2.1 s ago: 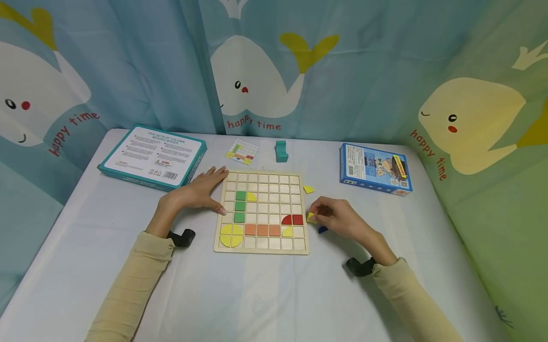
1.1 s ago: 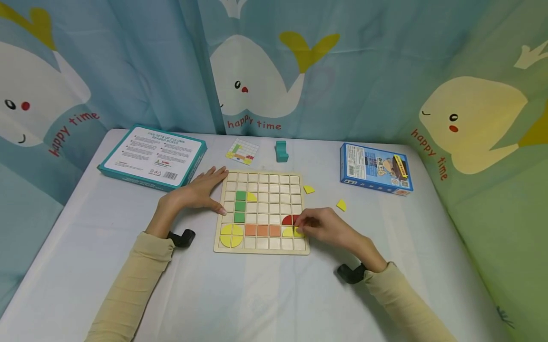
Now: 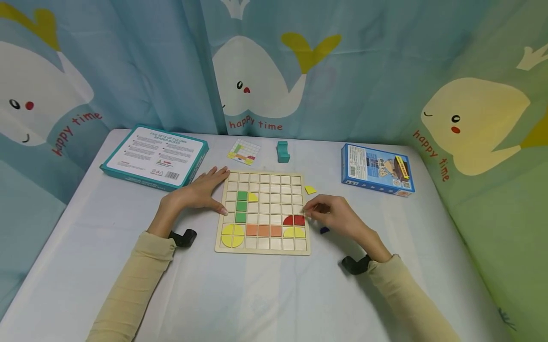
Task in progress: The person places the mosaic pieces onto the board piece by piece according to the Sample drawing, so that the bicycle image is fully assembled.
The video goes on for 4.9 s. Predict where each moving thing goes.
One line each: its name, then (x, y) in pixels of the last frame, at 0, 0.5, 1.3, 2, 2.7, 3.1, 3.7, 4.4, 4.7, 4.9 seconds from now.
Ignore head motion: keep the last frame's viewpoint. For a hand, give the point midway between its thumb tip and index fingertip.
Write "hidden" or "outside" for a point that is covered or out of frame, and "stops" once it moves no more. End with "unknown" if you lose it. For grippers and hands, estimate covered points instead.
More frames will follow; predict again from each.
yellow quarter-circle mosaic piece: (310, 189) (310, 190) (309, 189) (314, 195) (312, 209) (308, 213) (296, 227) (286, 243) stops
right hand: (317, 213) (326, 192) (321, 190) (322, 196) (322, 210) (318, 214) (306, 225) (301, 242) stops

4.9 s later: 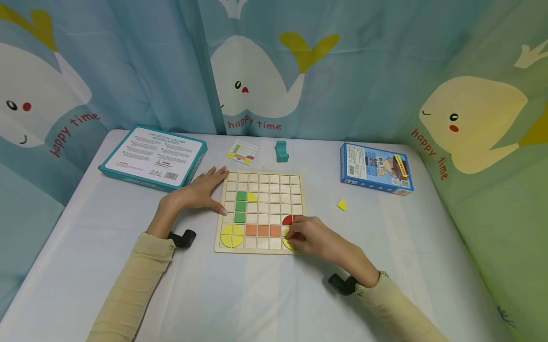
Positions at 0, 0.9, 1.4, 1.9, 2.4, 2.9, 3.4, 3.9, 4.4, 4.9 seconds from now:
yellow quarter-circle mosaic piece: (342, 205) (342, 205) (340, 206) (339, 206) (341, 202) (340, 203) (329, 212) (314, 226) (303, 239) (299, 243)
right hand: (299, 243) (314, 232) (333, 218) (352, 208) (353, 204) (351, 205) (338, 213) (326, 226) (316, 239) (312, 242)

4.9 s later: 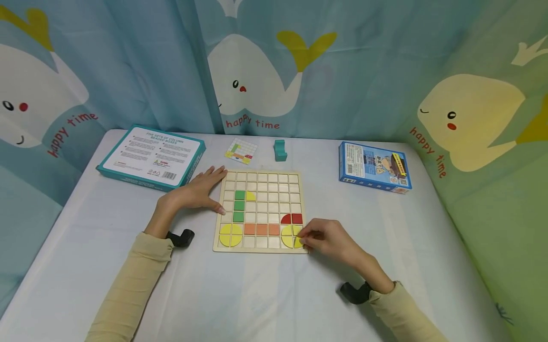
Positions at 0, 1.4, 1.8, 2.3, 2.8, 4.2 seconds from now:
blue semicircle mosaic piece: hidden (321, 229) (322, 228) (319, 229) (304, 225) (262, 242)
right hand: (310, 241) (328, 231) (333, 229) (329, 231) (314, 228) (275, 241)

